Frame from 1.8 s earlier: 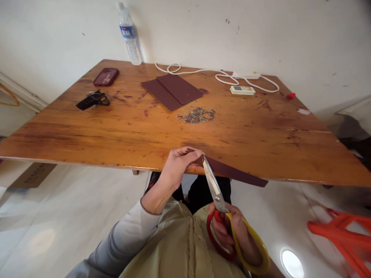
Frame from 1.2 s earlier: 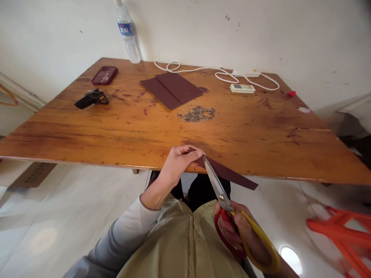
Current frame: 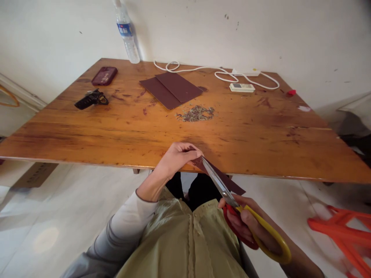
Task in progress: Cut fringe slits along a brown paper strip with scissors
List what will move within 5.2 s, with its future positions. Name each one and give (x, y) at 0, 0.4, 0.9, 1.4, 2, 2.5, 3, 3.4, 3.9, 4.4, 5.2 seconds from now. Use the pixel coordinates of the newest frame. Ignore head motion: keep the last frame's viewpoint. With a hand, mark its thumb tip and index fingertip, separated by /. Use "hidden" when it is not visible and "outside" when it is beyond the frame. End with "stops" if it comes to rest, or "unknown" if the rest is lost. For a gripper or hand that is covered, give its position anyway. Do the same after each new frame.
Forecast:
scissors with red and yellow handles: (230, 199) (231, 199) (241, 171) (234, 138) (231, 143) (229, 133) (221, 125) (222, 137) (220, 143) (219, 145) hidden
brown paper strip: (223, 177) (220, 176) (217, 146) (216, 118) (210, 120) (213, 131) stops
left hand: (206, 154)/(202, 158) (204, 154)/(202, 157) (209, 130)/(207, 135) (205, 111)/(203, 115) (196, 115)/(190, 121) (192, 131)/(193, 132) (195, 114)/(194, 113) (198, 102)/(192, 104) (200, 102)/(196, 103) (202, 109)/(200, 110) (206, 113)/(204, 114)
right hand: (239, 209)/(223, 207) (236, 205)/(224, 210) (241, 177)/(230, 181) (233, 136)/(231, 149) (223, 152)/(227, 152) (221, 137)/(229, 144) (230, 119)/(214, 134) (241, 133)/(214, 150) (222, 145)/(210, 152) (222, 148)/(210, 155) unknown

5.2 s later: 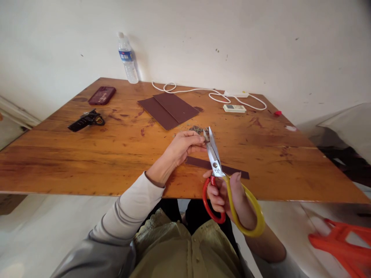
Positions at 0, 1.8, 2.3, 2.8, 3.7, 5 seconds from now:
scissors with red and yellow handles: hidden hidden hidden (212, 168) (218, 167) (230, 182)
brown paper strip: (210, 165) (210, 165) (210, 165) (210, 165) (210, 165) (221, 165)
left hand: (206, 139)/(204, 140) (207, 139)/(201, 141) (206, 140)/(202, 140) (205, 138)/(201, 140) (195, 141)/(196, 142) (194, 164)/(193, 161)

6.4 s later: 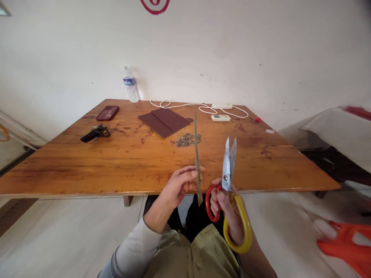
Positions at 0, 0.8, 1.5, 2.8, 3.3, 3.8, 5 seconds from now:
scissors with red and yellow handles: (226, 184) (224, 179) (224, 181) (224, 176) (226, 175) (227, 174) (204, 204)
brown paper strip: (197, 158) (199, 162) (199, 162) (210, 172) (213, 170) (214, 168) (188, 156)
left hand: (200, 173)/(202, 171) (208, 177)/(202, 179) (207, 174)/(202, 176) (206, 177)/(204, 185) unknown
right hand: (217, 190)/(213, 185) (212, 186)/(210, 181) (212, 187)/(211, 184) (210, 180)/(211, 176) (213, 178)/(214, 176) (213, 178)/(214, 174) (204, 219)/(194, 201)

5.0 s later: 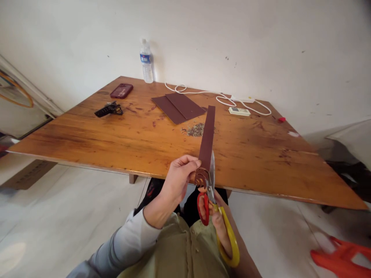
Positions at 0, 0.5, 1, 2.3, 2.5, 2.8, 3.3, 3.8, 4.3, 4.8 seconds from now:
brown paper strip: (206, 144) (207, 145) (208, 142) (209, 142) (210, 142) (213, 140) (216, 141) (217, 146) (218, 147) (222, 147)
left hand: (204, 162)/(199, 167) (206, 162)/(200, 167) (205, 162)/(199, 166) (205, 164)/(201, 167) (206, 164)/(201, 167) (207, 166)/(203, 169) (208, 167)/(204, 169) (209, 165)/(205, 170) (208, 170)/(203, 176) (208, 171)/(204, 177)
right hand: (210, 211)/(201, 191) (210, 207)/(202, 191) (210, 207)/(199, 193) (216, 209)/(199, 203) (218, 210)/(199, 204) (220, 213)/(199, 200) (223, 215)/(200, 203) (219, 212)/(201, 203) (216, 212)/(199, 205) (223, 215)/(200, 207)

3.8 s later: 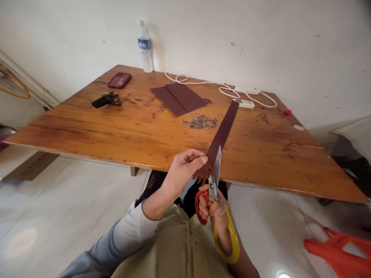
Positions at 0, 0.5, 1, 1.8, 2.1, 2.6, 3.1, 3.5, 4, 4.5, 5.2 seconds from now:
scissors with red and yellow handles: (213, 193) (211, 194) (212, 194) (212, 195) (212, 196) (213, 197) (212, 197) (211, 197) (210, 199) (210, 198) (212, 203)
brown paper strip: (220, 137) (220, 138) (225, 139) (225, 145) (231, 144) (233, 149) (236, 153) (238, 150) (233, 161) (231, 164) (216, 148)
left hand: (211, 157)/(206, 162) (209, 162)/(205, 168) (209, 163)/(205, 170) (208, 162)/(204, 167) (209, 163)/(206, 170) (207, 164)/(203, 170) (208, 163)/(203, 169) (207, 165)/(203, 171) (205, 165)/(201, 170) (206, 164)/(201, 167) (199, 154)/(195, 158)
right hand: (220, 205)/(201, 195) (217, 204)/(199, 197) (224, 207)/(200, 199) (222, 206)/(200, 197) (227, 210)/(199, 194) (227, 212)/(199, 197) (221, 210)/(199, 196) (221, 210)/(198, 196) (222, 211)/(197, 198) (219, 209)/(197, 198) (221, 214)/(198, 203)

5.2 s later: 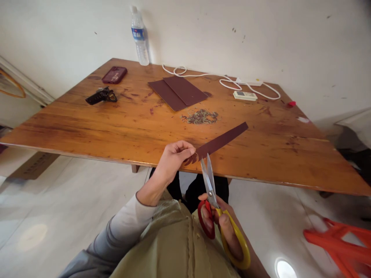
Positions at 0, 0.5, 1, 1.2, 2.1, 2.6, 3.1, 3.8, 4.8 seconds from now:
scissors with red and yellow handles: (213, 200) (214, 201) (214, 204) (216, 204) (229, 212) (231, 213) (235, 217) (231, 215) (220, 210)
brown paper strip: (216, 144) (215, 144) (218, 144) (218, 144) (231, 159) (235, 162) (236, 174) (241, 154) (230, 136)
left hand: (198, 150)/(194, 155) (200, 149)/(196, 154) (203, 155)/(197, 161) (203, 155)/(197, 162) (203, 164)/(199, 169) (204, 166)/(199, 170) (202, 171)/(199, 176) (209, 165)/(203, 170) (216, 160)/(212, 165)
right hand: (222, 211)/(199, 200) (214, 212)/(202, 204) (224, 217)/(202, 207) (223, 216)/(203, 209) (233, 224)/(216, 225) (236, 227)/(218, 222) (239, 233)/(224, 228) (240, 229)/(220, 221) (223, 222)/(206, 213)

